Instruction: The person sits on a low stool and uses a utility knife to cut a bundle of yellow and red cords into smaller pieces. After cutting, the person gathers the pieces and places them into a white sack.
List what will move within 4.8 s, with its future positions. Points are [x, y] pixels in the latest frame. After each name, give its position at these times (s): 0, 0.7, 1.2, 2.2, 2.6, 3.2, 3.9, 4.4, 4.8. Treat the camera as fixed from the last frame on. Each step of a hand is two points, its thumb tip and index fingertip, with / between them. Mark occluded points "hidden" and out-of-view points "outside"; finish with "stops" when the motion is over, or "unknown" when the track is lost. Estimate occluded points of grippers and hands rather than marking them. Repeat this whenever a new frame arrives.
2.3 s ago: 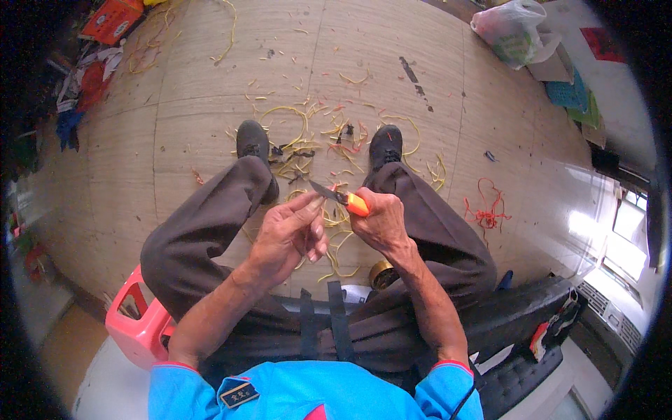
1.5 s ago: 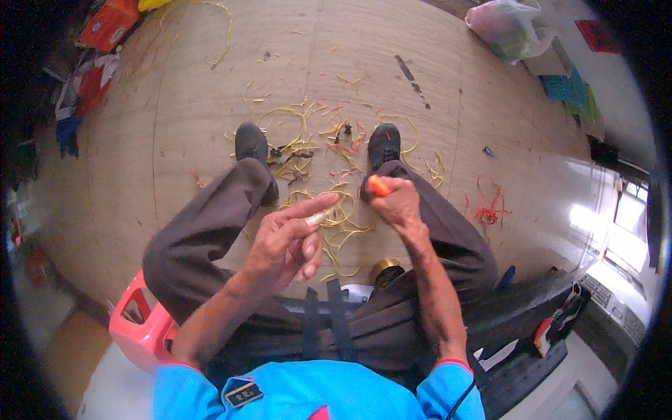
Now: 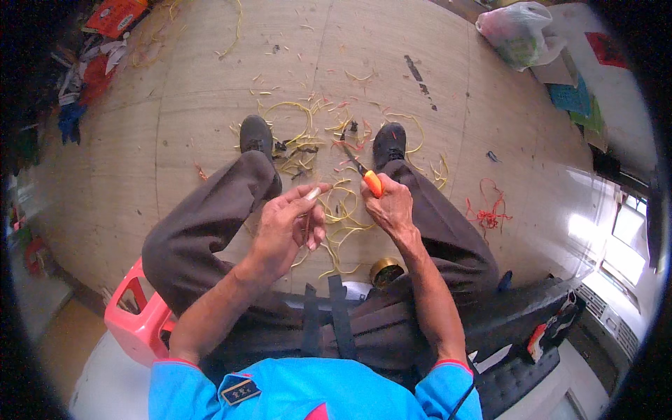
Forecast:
orange-handled utility knife: [369, 178] [346, 193] stops
red wire with insulation sheath: [309, 218] [300, 205] [328, 179] [383, 182] [379, 183] [344, 183] [325, 186] [318, 179] [287, 158]
left hand: [312, 196]/[327, 187] [302, 188]/[314, 174] [332, 186]/[323, 160] [377, 174]/[382, 169] [373, 175]/[377, 172] [329, 147]/[335, 153] [294, 136]/[300, 138] [254, 129]/[259, 126] [213, 119]/[221, 116]
right hand: [367, 189]/[375, 189] [341, 178]/[347, 185] [330, 171]/[346, 190] [408, 171]/[394, 182] [398, 173]/[386, 189] [393, 194]/[383, 206] [424, 185]/[399, 205] [403, 183]/[403, 200] [413, 192]/[415, 195]

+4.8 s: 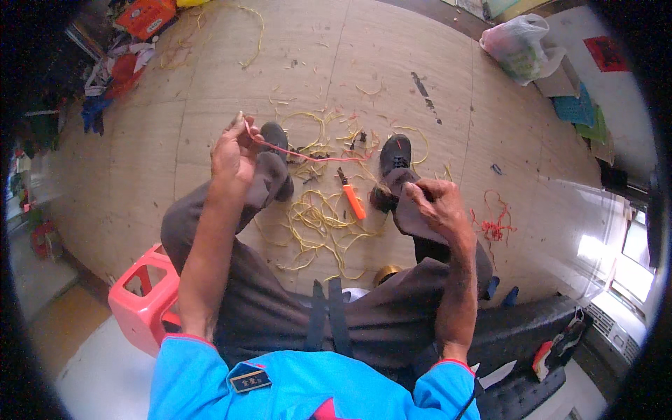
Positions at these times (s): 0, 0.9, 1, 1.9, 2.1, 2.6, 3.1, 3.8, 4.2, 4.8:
red wire with insulation sheath: [299, 155] [226, 144] [236, 139] hidden hidden hidden hidden hidden hidden hidden
thin bare copper strand: [394, 181] [432, 190] [433, 184] [428, 188] [418, 195] [370, 168] [269, 147] hidden hidden [337, 142]
twisted copper wire bundle: [216, 174] [216, 174] [216, 174] [216, 174] [216, 174] [216, 174] [216, 174] [216, 174] [249, 181] [224, 159]
left hand: [238, 116]/[244, 115] [190, 111]/[196, 108] [204, 109]/[210, 106] [404, 201]/[410, 163] [390, 196]/[392, 192] [308, 168]/[318, 175] [216, 162]/[235, 161] [154, 158]/[164, 150] [243, 187]/[239, 196] [222, 158]/[226, 159]
right hand: [410, 186]/[413, 191] [457, 160]/[447, 174] [462, 157]/[450, 170] [467, 155]/[446, 168] [468, 150]/[447, 162] [449, 119]/[424, 133] [335, 110]/[311, 120] [324, 93]/[323, 102] [387, 130]/[387, 139] [348, 129]/[355, 143]

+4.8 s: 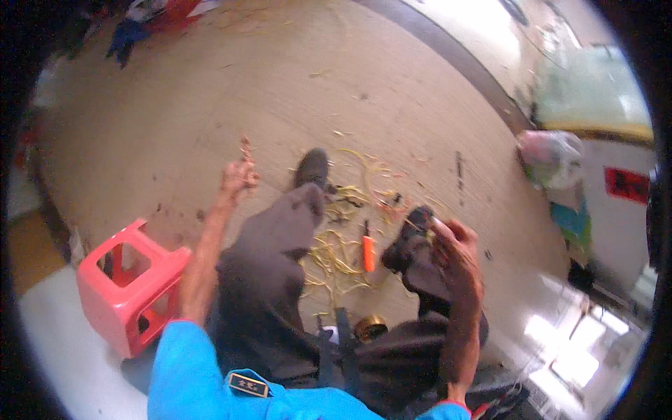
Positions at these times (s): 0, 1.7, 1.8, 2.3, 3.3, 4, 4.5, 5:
thin bare copper strand: [418, 226] [442, 260] [450, 259] [472, 281] [436, 269] hidden hidden hidden
twisted copper wire bundle: [248, 163] [421, 254] [421, 250] [419, 265] [412, 288] [391, 249] [421, 261] [403, 262]
left hand: [246, 162]/[249, 163] [420, 287]/[408, 288] [424, 283]/[413, 284] [408, 296]/[397, 290] [399, 307]/[407, 298] [394, 284]/[395, 276] [416, 294]/[417, 287] [394, 279]/[403, 270]
right hand: [437, 222]/[432, 232] [455, 264]/[445, 266] [466, 261]/[453, 263] [494, 271]/[466, 278] [456, 239]/[434, 246] [410, 277]/[406, 264] [425, 269]/[410, 275] [416, 290]/[423, 285]

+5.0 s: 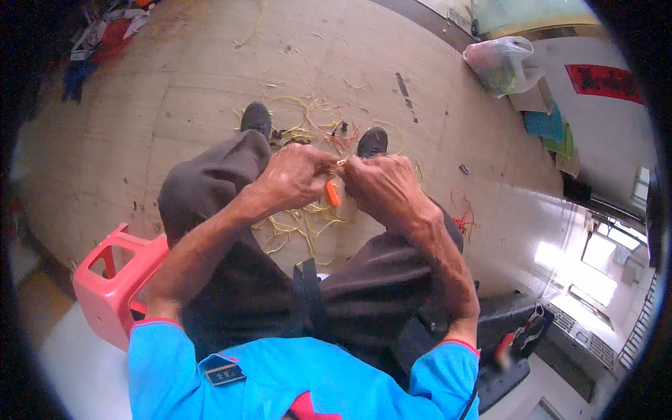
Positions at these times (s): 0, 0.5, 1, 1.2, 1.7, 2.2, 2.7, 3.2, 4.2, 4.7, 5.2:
twisted copper wire bundle: [340, 165] [351, 195] [352, 158] [357, 143] [351, 123] [357, 115] [360, 154] [357, 138] [364, 165] [344, 187] [327, 197]
left hand: [324, 175]/[336, 167] [316, 195]/[327, 188] [337, 173]/[340, 167] [341, 164]/[344, 165] [331, 137]/[337, 124] [345, 155]/[354, 110] [358, 132]/[364, 139] [363, 122]/[359, 126] [354, 157]/[377, 135] [327, 188]/[343, 174] [328, 203]/[324, 197]
right hand: [351, 182]/[358, 175] [346, 181]/[361, 191] [358, 144]/[347, 153] [363, 143]/[346, 137] [348, 123]/[336, 128] [364, 102]/[353, 114] [374, 145]/[353, 155] [368, 136]/[362, 155] [366, 150]/[358, 164] [347, 178]/[341, 196] [333, 197]/[343, 198]

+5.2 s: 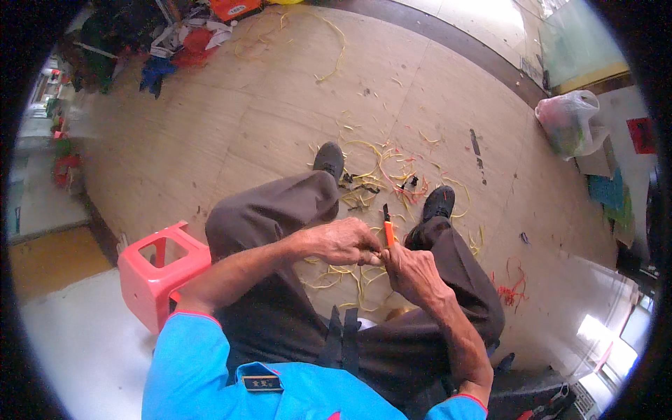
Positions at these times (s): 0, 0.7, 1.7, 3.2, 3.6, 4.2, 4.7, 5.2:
twisted copper wire bundle: [380, 255] [397, 211] [396, 195] [407, 241] [399, 197] [377, 243] [374, 259] [390, 249]
left hand: [379, 262]/[377, 254] [377, 219]/[382, 207] [378, 210]/[377, 202] [374, 239]/[378, 237] [376, 205]/[377, 205] [371, 244]/[366, 236] [368, 266]/[362, 262] [369, 246]/[384, 237]
right hand: [386, 256]/[396, 258] [421, 209]/[406, 240] [419, 226]/[413, 235] [424, 234]/[423, 240] [415, 213]/[402, 215] [391, 251]/[395, 250] [377, 269]/[384, 261] [392, 232]/[392, 244]

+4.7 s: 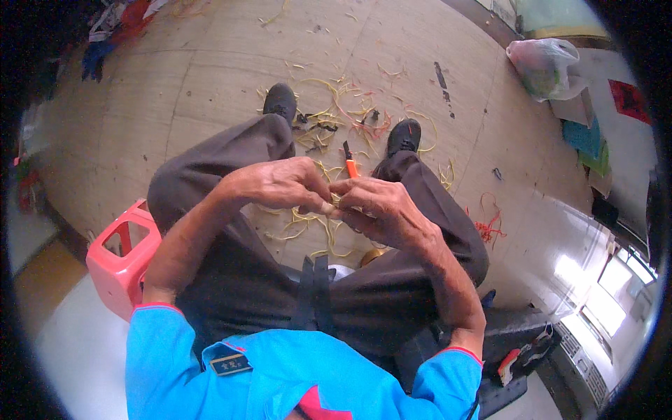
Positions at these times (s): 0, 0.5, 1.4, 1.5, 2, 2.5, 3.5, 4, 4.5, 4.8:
twisted copper wire bundle: [336, 204] [353, 191] [365, 207] [367, 209] [364, 165] [372, 189] [414, 146] [402, 145] [370, 132] [359, 123]
left hand: [330, 213]/[324, 208] [329, 190]/[345, 177] [330, 193]/[364, 183] [330, 192]/[359, 184] [332, 173]/[353, 151] [339, 175]/[373, 166] [367, 160]/[406, 150] [369, 122]/[385, 129] [369, 124]/[374, 129] [360, 116]/[365, 119]
right hand: [340, 216]/[348, 205] [353, 172]/[355, 185] [355, 184]/[351, 210] [356, 184]/[350, 213] [387, 169]/[406, 135] [377, 195]/[374, 208] [426, 154]/[414, 192] [416, 153]/[399, 192] [429, 141]/[377, 149] [367, 162]/[389, 135]

